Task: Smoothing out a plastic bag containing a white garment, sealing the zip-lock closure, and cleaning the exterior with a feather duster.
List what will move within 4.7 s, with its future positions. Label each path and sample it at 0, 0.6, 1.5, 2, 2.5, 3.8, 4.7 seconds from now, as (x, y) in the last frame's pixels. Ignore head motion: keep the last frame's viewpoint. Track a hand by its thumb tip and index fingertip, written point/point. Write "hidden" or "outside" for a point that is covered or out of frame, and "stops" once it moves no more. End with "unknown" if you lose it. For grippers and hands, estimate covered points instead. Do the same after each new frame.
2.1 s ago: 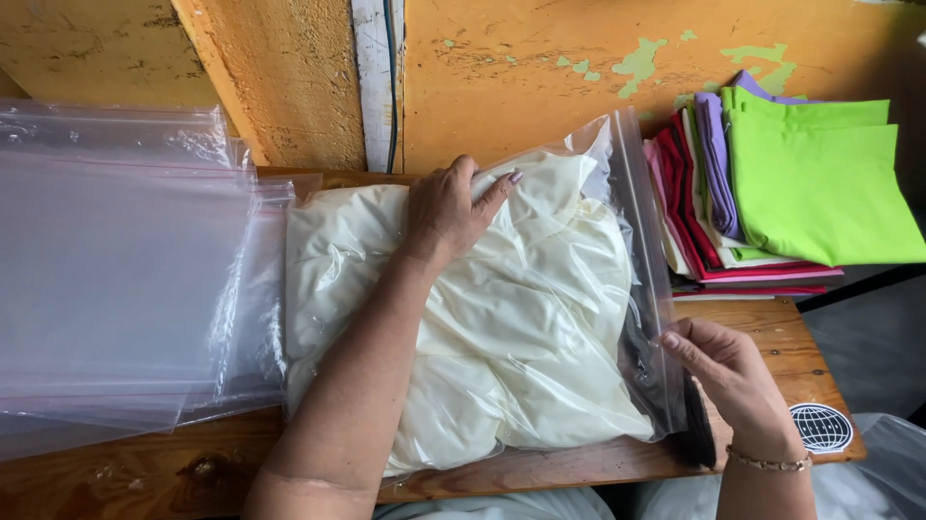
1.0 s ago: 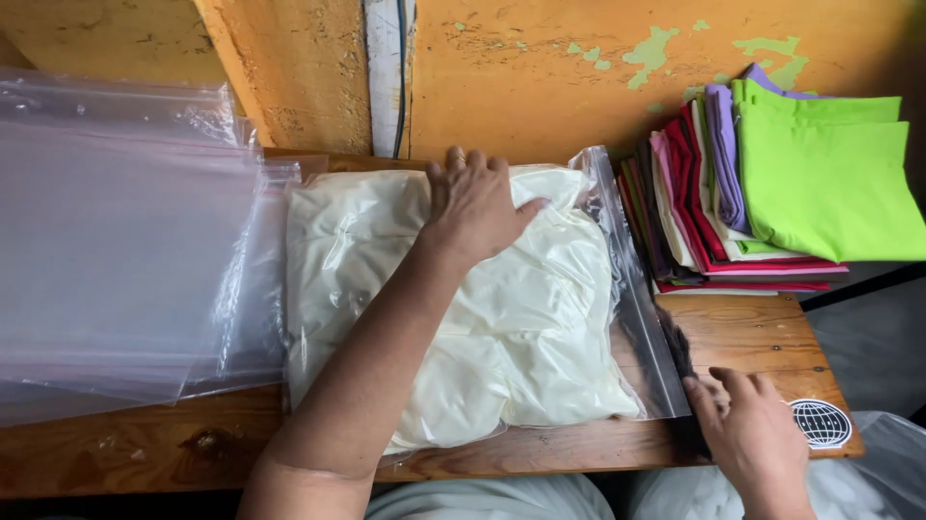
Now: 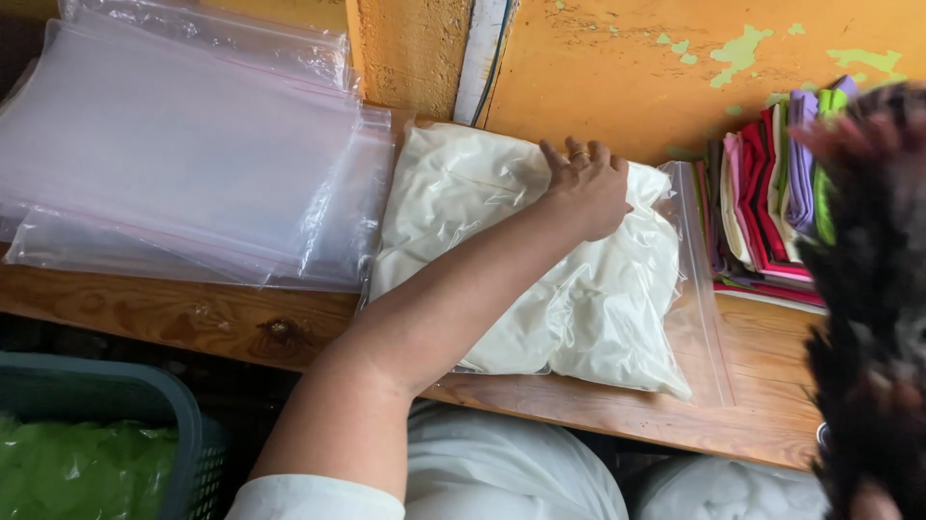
clear zip-lock bag with white garment: (538, 260) (510, 259) (510, 248) (509, 251) (515, 247) (521, 255) (522, 295)
dark feather duster: (682, 299) (605, 228) (595, 213) (598, 230) (570, 217) (656, 250) (647, 271)
left hand: (625, 206)/(611, 165) (604, 306)/(569, 221) (582, 280)/(554, 193) (575, 276)/(543, 191) (573, 275)/(544, 189) (577, 269)/(543, 235) (582, 320)/(520, 252)

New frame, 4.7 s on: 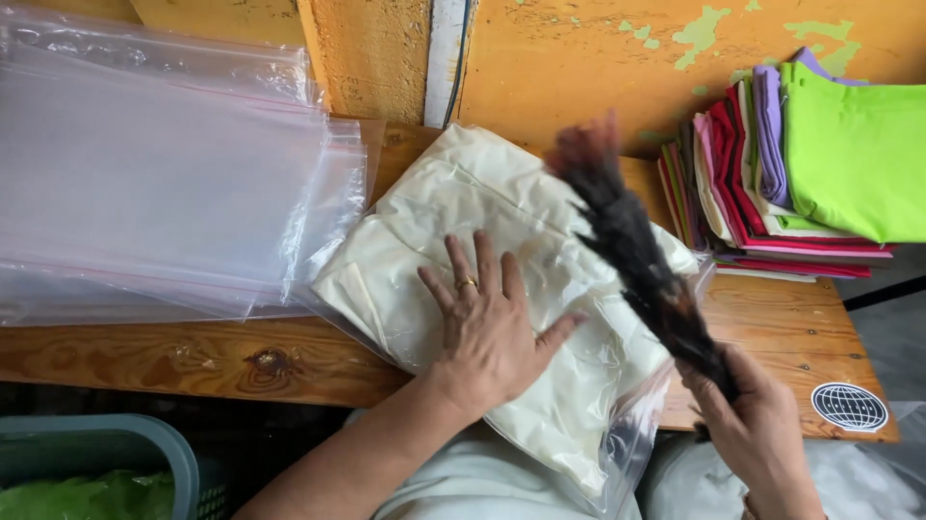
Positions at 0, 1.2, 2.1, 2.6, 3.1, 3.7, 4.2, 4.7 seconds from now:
clear zip-lock bag with white garment: (514, 296) (525, 309) (525, 298) (525, 310) (527, 309) (531, 294) (522, 289) (521, 281)
dark feather duster: (639, 263) (578, 266) (510, 313) (517, 259) (569, 242) (569, 291) (553, 227) (538, 233)
left hand: (576, 315)/(507, 252) (565, 354)/(547, 281) (562, 353)/(549, 285) (545, 302)/(518, 271) (535, 256)/(499, 229) (551, 232)/(508, 150) (564, 268)/(529, 167) (546, 255)/(507, 155)
right hand: (688, 376)/(687, 368) (671, 356)/(651, 310) (632, 369)/(614, 322) (612, 327)/(598, 281) (664, 347)/(649, 292) (642, 372)/(630, 320) (609, 273)/(591, 242) (595, 293)/(580, 259)

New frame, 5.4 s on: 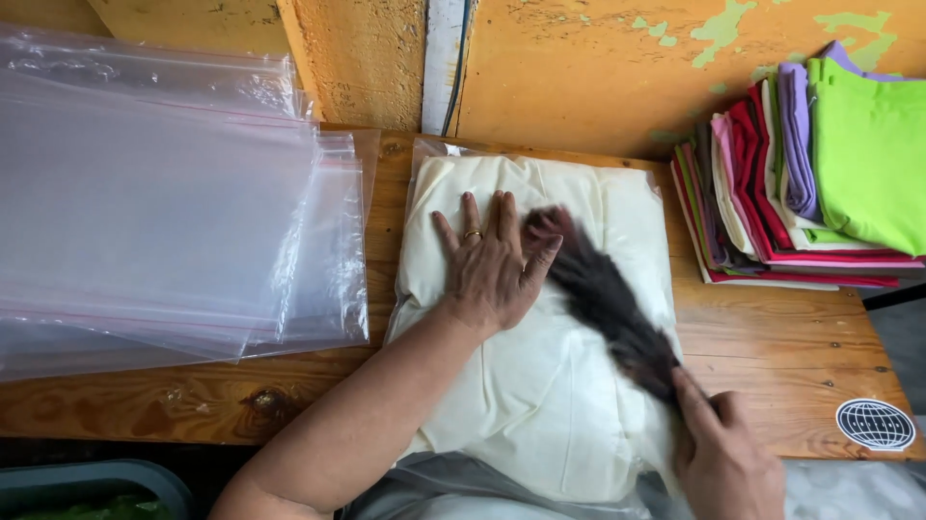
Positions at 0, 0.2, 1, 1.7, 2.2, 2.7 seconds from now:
clear zip-lock bag with white garment: (532, 329) (538, 326) (525, 318) (550, 350) (559, 335) (555, 345)
dark feather duster: (605, 303) (709, 307) (636, 328) (605, 287) (653, 311) (639, 331)
left hand: (560, 240)/(507, 194) (559, 240)/(508, 195) (520, 237)/(516, 233) (577, 224)/(548, 206) (563, 260)/(558, 204) (559, 232)/(537, 170)
right hand: (684, 421)/(686, 371) (757, 408)/(750, 362) (675, 452)/(690, 411) (684, 385)/(685, 332) (747, 452)/(742, 397) (740, 460)/(732, 408)

